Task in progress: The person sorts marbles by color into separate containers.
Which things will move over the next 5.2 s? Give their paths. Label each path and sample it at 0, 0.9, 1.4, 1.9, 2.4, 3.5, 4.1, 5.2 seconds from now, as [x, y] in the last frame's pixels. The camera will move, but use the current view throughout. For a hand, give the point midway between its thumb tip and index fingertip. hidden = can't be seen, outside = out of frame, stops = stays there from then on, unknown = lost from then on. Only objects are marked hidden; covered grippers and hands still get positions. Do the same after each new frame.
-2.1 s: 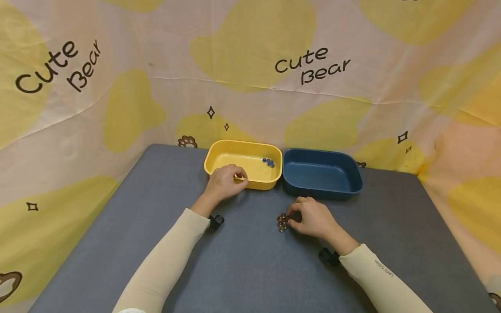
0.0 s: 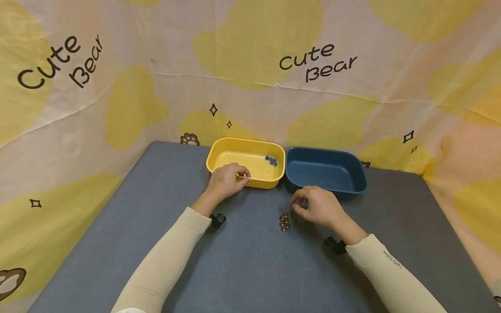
brown glass marble: [293, 205] [308, 178] [314, 169] [312, 173] [314, 175] hidden hidden [294, 167]
right hand: [290, 206] [306, 179] [310, 170] [309, 174] [311, 175] [310, 170] [306, 180] [287, 210]

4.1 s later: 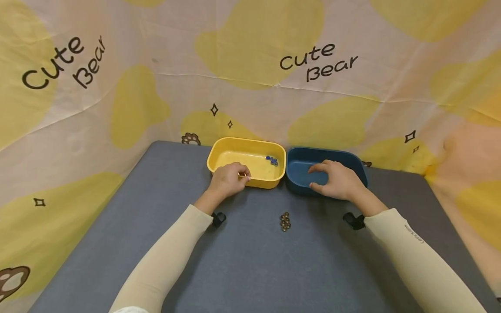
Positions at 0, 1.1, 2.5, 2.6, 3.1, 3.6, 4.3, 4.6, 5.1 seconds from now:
brown glass marble: [287, 214] [287, 214] [285, 212] [285, 213] [289, 209] [297, 198] [308, 188] [311, 183] [312, 176]
right hand: [307, 180] [287, 210] [284, 214] [284, 213] [287, 210] [295, 202] [305, 190] [307, 185] [310, 178]

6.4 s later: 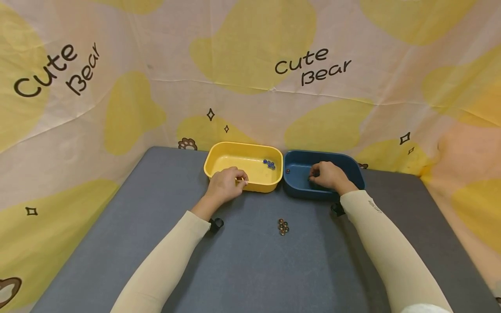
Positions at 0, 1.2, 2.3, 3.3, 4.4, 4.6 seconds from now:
right hand: [307, 179] [309, 173] [312, 182] [292, 216] [285, 228] [284, 229]

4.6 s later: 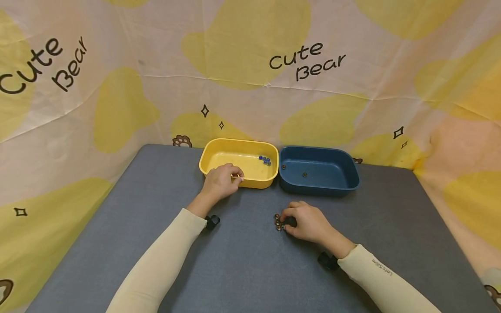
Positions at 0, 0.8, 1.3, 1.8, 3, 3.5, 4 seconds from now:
brown glass marble: [283, 224] [283, 224] [286, 217] [293, 205] [306, 179] [311, 174] [314, 172]
right hand: [280, 225] [281, 225] [284, 218] [290, 207] [303, 180] [308, 176] [311, 173]

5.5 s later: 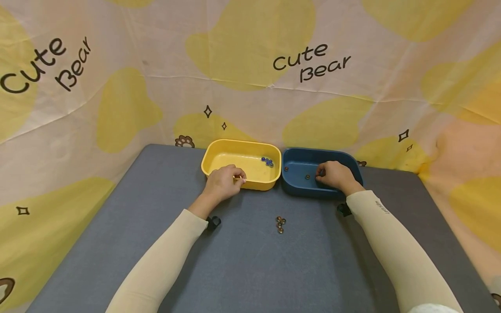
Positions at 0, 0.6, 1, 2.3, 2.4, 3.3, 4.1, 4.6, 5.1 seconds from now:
brown glass marble: [317, 177] hidden hidden [345, 177] stops
right hand: [314, 178] [314, 171] [313, 173] [293, 206] [291, 209] [282, 221] [281, 222] [281, 222] [284, 216]

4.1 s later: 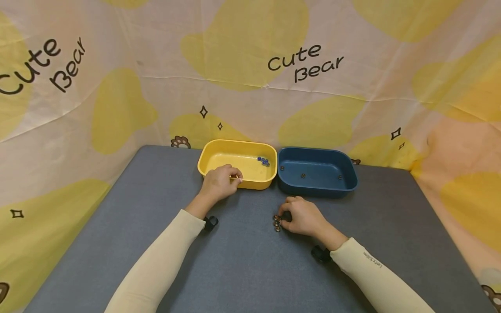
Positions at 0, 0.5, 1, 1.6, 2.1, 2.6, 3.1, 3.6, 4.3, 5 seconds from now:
brown glass marble: [279, 219] [280, 218] [283, 213] [293, 196] [306, 180] [311, 172] [313, 175] stops
right hand: [278, 221] [278, 220] [281, 214] [290, 199] [304, 182] [309, 175] [310, 177] [308, 179] [309, 178] [308, 174]

